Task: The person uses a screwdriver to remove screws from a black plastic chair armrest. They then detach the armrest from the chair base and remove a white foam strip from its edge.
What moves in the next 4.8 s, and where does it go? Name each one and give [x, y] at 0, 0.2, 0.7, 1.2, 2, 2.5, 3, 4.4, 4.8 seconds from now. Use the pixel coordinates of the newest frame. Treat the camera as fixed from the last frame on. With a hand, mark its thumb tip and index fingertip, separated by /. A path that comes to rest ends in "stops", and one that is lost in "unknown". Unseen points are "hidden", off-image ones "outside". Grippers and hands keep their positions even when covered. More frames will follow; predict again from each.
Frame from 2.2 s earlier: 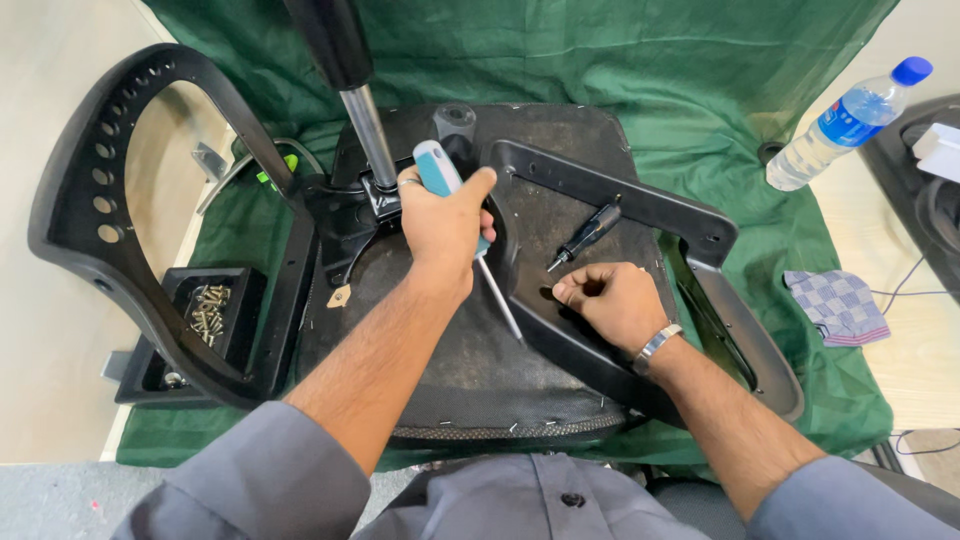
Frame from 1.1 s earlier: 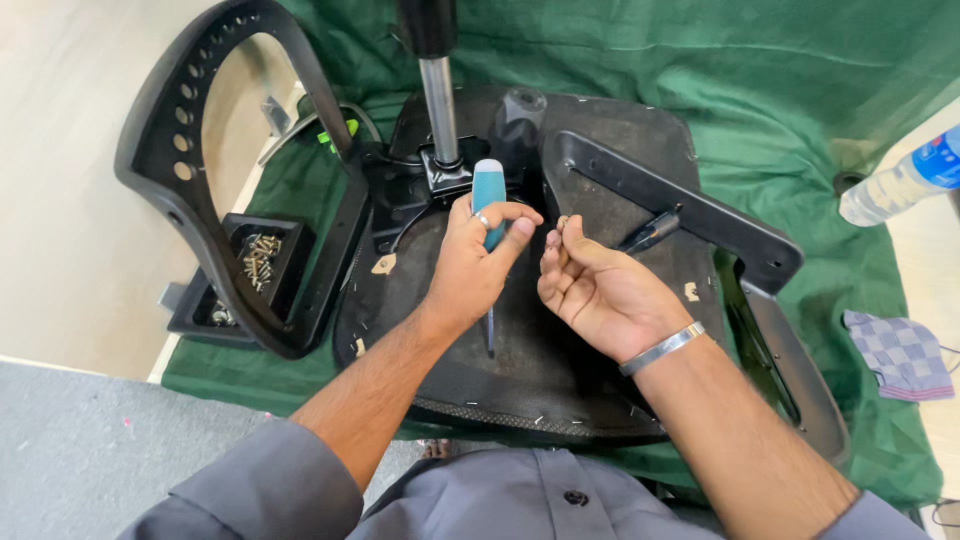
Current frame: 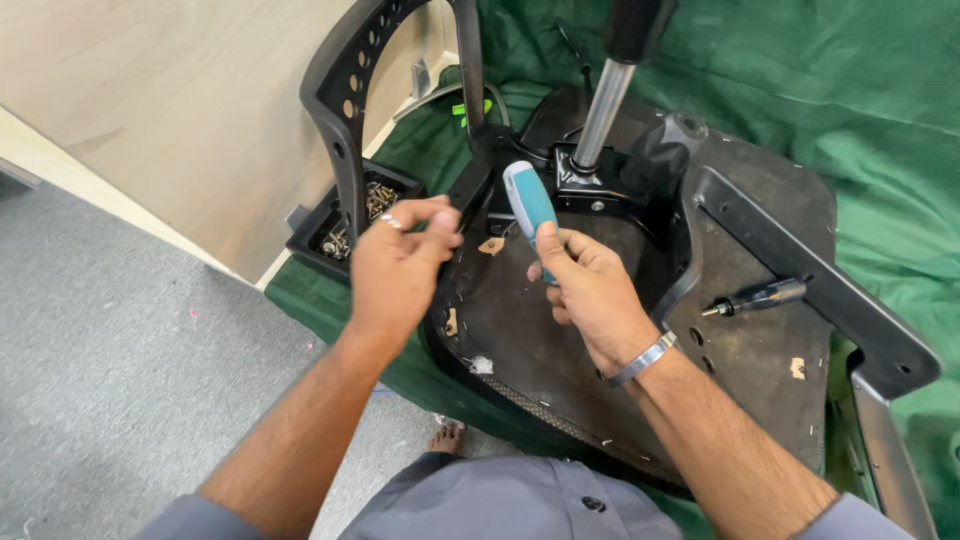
teal and white screwdriver: [540, 233] [532, 229] [550, 220] [667, 211] [959, 332] [834, 290] [844, 279] [765, 223] [757, 217]
black plastic armrest: [795, 360] [795, 360] [795, 360] [795, 360] [798, 400] [788, 401] [792, 399] [782, 396] [782, 395]
small black screwdriver: [758, 297] [758, 297] [758, 297] [758, 297] [758, 297] [764, 394] [815, 389] stops
left hand: [448, 218]/[452, 213] [345, 215]/[341, 220] [346, 219]/[345, 220] [451, 196]/[449, 186] [730, 308]/[711, 323] [695, 283]/[679, 295] [695, 275]/[679, 294] [672, 250]/[667, 275] [673, 251]/[666, 276]
right hand: [546, 228]/[528, 252] [540, 223]/[520, 242] [557, 216]/[540, 229] [649, 217]/[647, 228] outside [841, 271]/[857, 293] [856, 258]/[908, 267] [775, 194]/[813, 152] [774, 169]/[804, 139]

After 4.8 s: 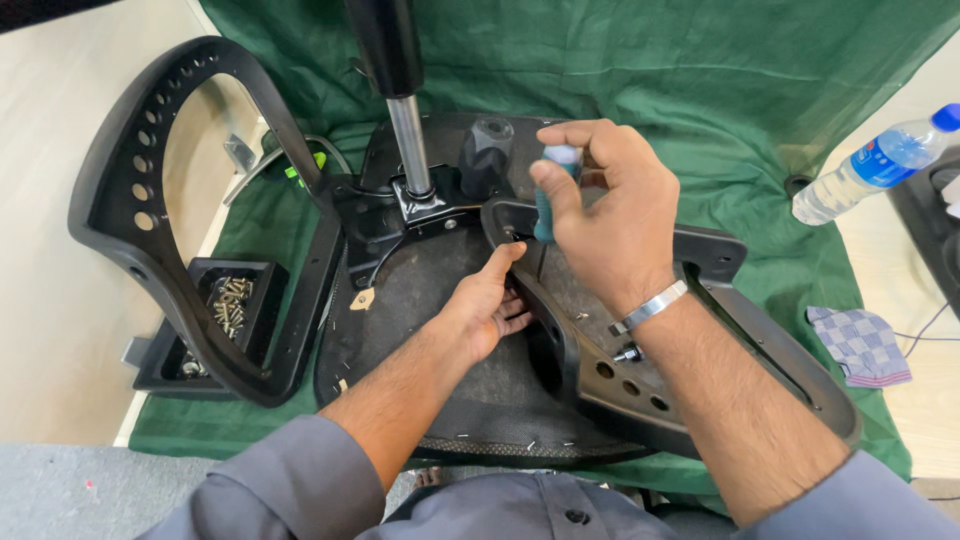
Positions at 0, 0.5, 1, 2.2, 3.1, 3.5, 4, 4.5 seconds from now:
teal and white screwdriver: [547, 210] [559, 207] [560, 208] [567, 205] [561, 210] [564, 208] stops
right hand: [543, 163]/[551, 131] [554, 144]/[571, 129] [558, 140]/[569, 133] [577, 149]/[590, 134] [562, 144]/[573, 127] [567, 148]/[583, 131] [576, 139]/[575, 115] [595, 151]/[586, 124]

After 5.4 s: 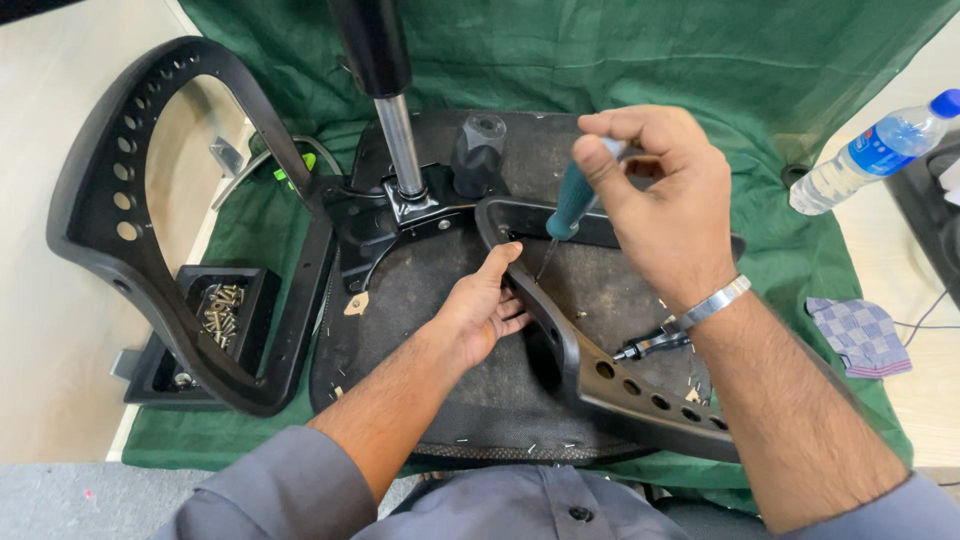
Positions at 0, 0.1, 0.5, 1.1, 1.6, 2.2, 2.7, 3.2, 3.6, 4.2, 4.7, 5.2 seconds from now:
teal and white screwdriver: [570, 207] [569, 207] [570, 207] [634, 191] [685, 205] [497, 220] [466, 232] [543, 227] [664, 257] [736, 310] [713, 277] [683, 267]
black plastic armrest: [657, 332] [658, 332] [657, 332] [657, 332] [666, 332] [651, 324] [651, 324] [651, 324] [651, 324] [668, 337] [681, 288] [680, 289]
left hand: [514, 245]/[526, 271] [515, 245]/[526, 269] [516, 246]/[526, 269] [514, 245]/[527, 268] [508, 222]/[501, 207] [259, 288]/[265, 282] [188, 364]/[188, 359] [134, 324]/[124, 320] [425, 256]/[410, 248] [513, 240]/[517, 243] [525, 292]/[533, 295] [531, 279]/[527, 285]
right hand: [584, 143]/[591, 121] [578, 148]/[585, 125] [580, 157]/[590, 120] [670, 153]/[703, 111] [786, 193]/[801, 179] [568, 180]/[580, 159] [531, 188]/[549, 167] [628, 187]/[619, 205] [786, 246]/[717, 254] [864, 294]/[805, 312] [839, 243]/[782, 256] [776, 224]/[755, 245]

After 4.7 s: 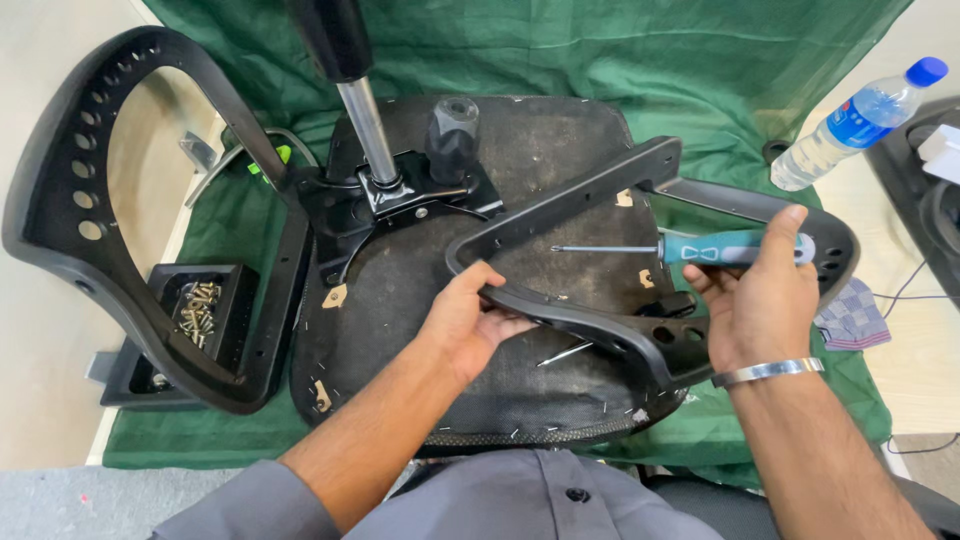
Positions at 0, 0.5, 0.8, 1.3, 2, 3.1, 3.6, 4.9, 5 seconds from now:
teal and white screwdriver: [682, 249] [650, 240] [603, 216] [504, 188] [487, 174] [430, 185] [433, 179] [440, 191] [440, 195]
left hand: [496, 274]/[506, 277] [501, 261]/[499, 268] [474, 248]/[492, 276] [464, 238]/[491, 262] [465, 237]/[488, 262] [459, 238]/[484, 257] stops
right hand: [802, 208]/[749, 225] [738, 192]/[720, 214] [593, 208]/[663, 162] [483, 179]/[538, 97] [470, 170]/[505, 75] [417, 180]/[403, 96] [392, 166]/[429, 105] [421, 147]/[425, 102] [436, 157]/[426, 121]

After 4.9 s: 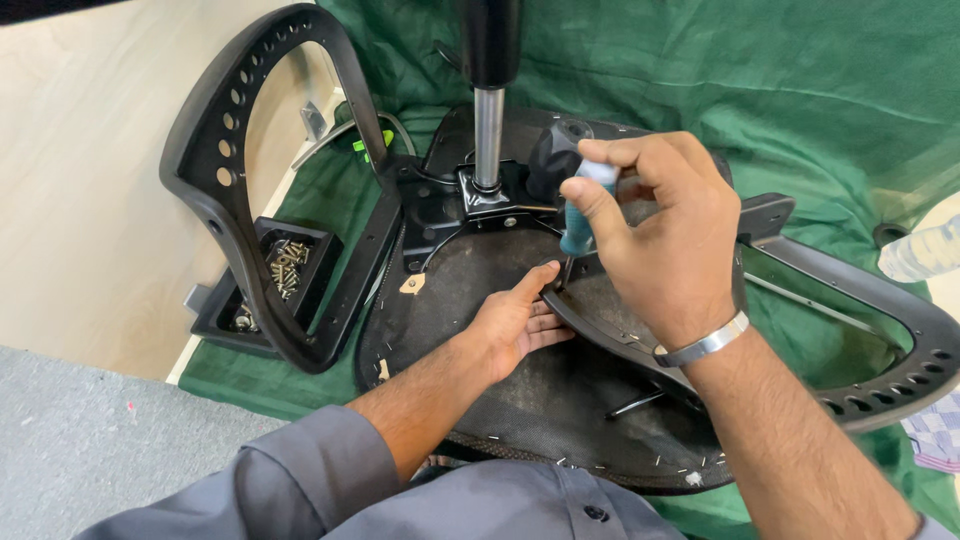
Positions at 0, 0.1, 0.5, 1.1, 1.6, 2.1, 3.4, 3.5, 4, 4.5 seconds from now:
teal and white screwdriver: [579, 222] [578, 225] [581, 223] [602, 222] stops
right hand: [572, 176]/[591, 137] [585, 189]/[585, 153] [602, 188]/[600, 154] [621, 159]/[633, 139] [625, 181]/[623, 148] [612, 188]/[631, 154] [634, 184]/[635, 149] [623, 174]/[632, 142] [610, 184]/[619, 153] [627, 180]/[627, 141]

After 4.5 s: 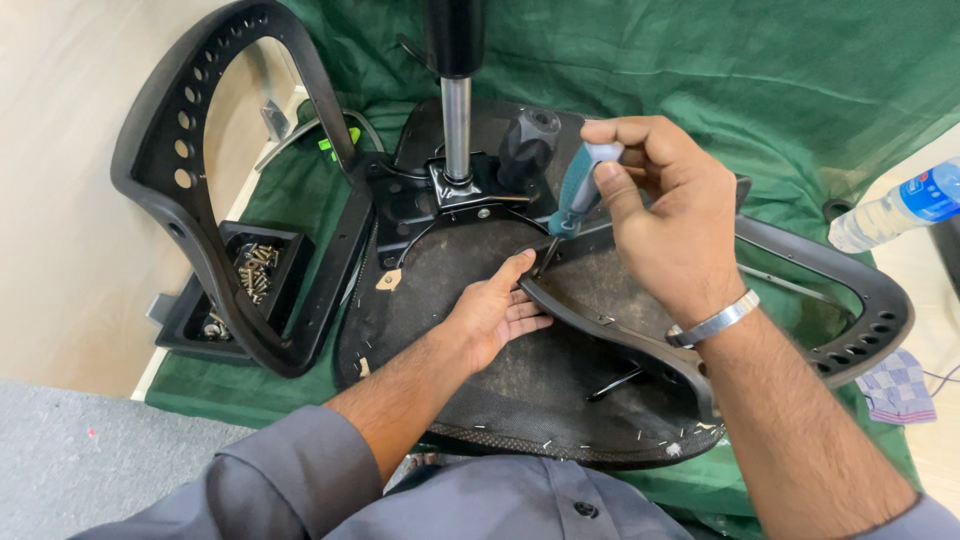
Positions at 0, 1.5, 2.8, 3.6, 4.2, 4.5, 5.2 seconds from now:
teal and white screwdriver: [571, 206] [571, 201] [531, 197] [543, 189] [565, 191] [576, 184] [714, 192]
black plastic armrest: [713, 294] [714, 294] [710, 292] [714, 293] [715, 294] [716, 295] [729, 309]
small metal screw: hidden hidden [536, 277] [539, 277] [545, 276] [549, 276] [567, 224]
left hand: [528, 253]/[543, 276] [529, 252]/[542, 278] [525, 250]/[541, 274] [526, 252]/[542, 278] [528, 252]/[543, 278] [530, 251]/[545, 278] [576, 253]/[558, 204]
right hand: [592, 164]/[591, 125] [588, 162]/[595, 124] [513, 165]/[513, 115] [546, 163]/[527, 107] [571, 137]/[559, 103] [586, 150]/[588, 81] [828, 154]/[820, 153]

